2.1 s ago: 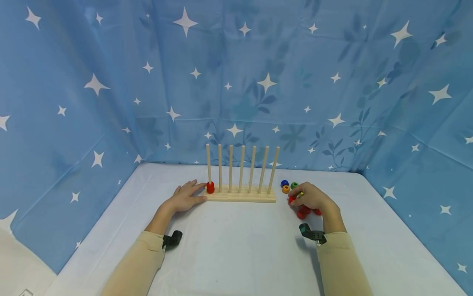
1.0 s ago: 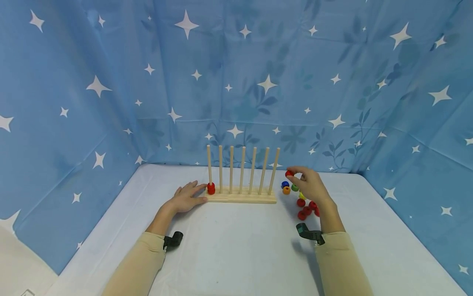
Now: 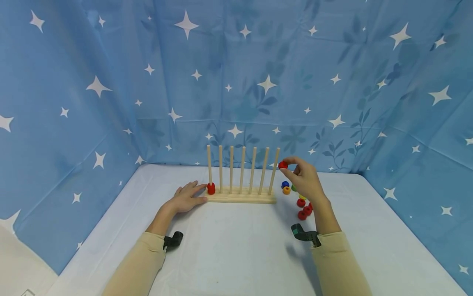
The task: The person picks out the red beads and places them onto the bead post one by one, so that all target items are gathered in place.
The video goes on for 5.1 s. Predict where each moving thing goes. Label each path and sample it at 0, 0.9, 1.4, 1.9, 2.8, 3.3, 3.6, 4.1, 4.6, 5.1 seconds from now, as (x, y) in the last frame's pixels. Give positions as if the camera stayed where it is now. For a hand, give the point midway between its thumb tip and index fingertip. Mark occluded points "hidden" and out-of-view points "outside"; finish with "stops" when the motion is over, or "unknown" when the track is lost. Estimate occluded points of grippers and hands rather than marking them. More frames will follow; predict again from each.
red wooden bead: (283, 165) (269, 163) (259, 163) (250, 166) (233, 163) (227, 161) (222, 158) (219, 151) (215, 148) (212, 146)
right hand: (285, 165) (272, 164) (261, 165) (252, 166) (234, 163) (228, 161) (223, 158) (220, 152) (217, 148) (213, 146)

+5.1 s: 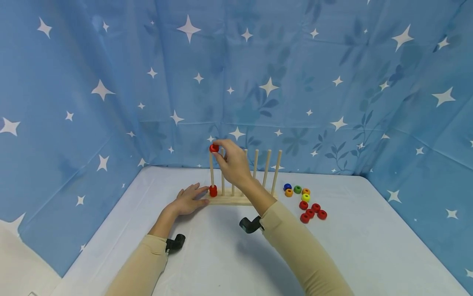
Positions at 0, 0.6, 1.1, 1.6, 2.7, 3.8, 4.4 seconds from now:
red wooden bead: (214, 148) (211, 148) (211, 148) (211, 147) (211, 148) (213, 184) (213, 184)

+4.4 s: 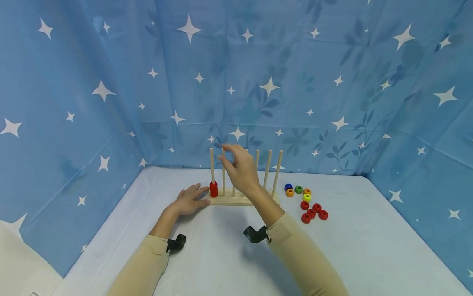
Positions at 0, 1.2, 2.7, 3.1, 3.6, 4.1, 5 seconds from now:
right hand: (222, 152) (248, 162) (281, 152) (288, 151) (296, 151) (302, 155) (306, 160)

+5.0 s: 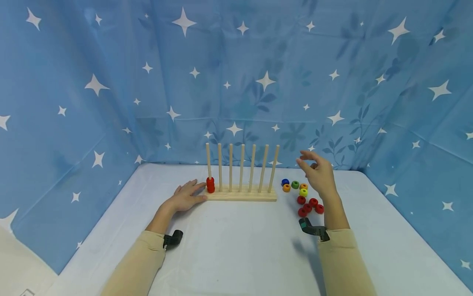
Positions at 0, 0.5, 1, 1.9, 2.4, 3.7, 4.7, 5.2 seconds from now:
red wooden bead: (301, 200) (301, 200) (301, 200) (301, 200) (301, 200) (300, 200) (296, 179) (297, 164)
right hand: (302, 155) (302, 159) (302, 168) (300, 187) (302, 194) (303, 201) (299, 179) (300, 163)

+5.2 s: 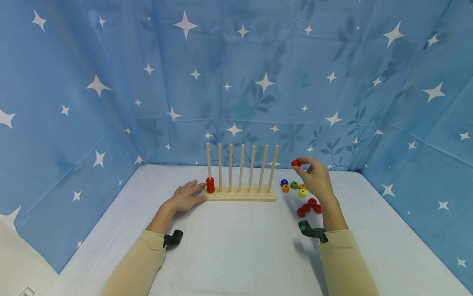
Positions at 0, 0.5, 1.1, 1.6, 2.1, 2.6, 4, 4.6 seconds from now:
red wooden bead: (296, 164) (297, 154) (289, 150) (281, 150) (270, 148) (252, 147) (222, 146) (216, 147)
right hand: (299, 163) (301, 153) (292, 149) (284, 150) (273, 149) (255, 147) (223, 147) (217, 147)

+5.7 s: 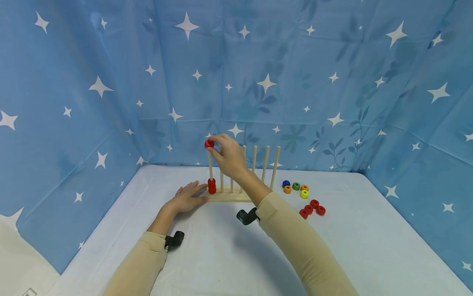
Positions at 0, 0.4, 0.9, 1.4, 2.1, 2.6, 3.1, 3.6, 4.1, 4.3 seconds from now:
red wooden bead: (209, 144) (208, 144) (210, 145) (209, 145) (209, 147) (209, 147) (211, 177) stops
right hand: (210, 144) (209, 144) (210, 144) (210, 145) (210, 147) (210, 148) (210, 147) (214, 144) (220, 148) (224, 153)

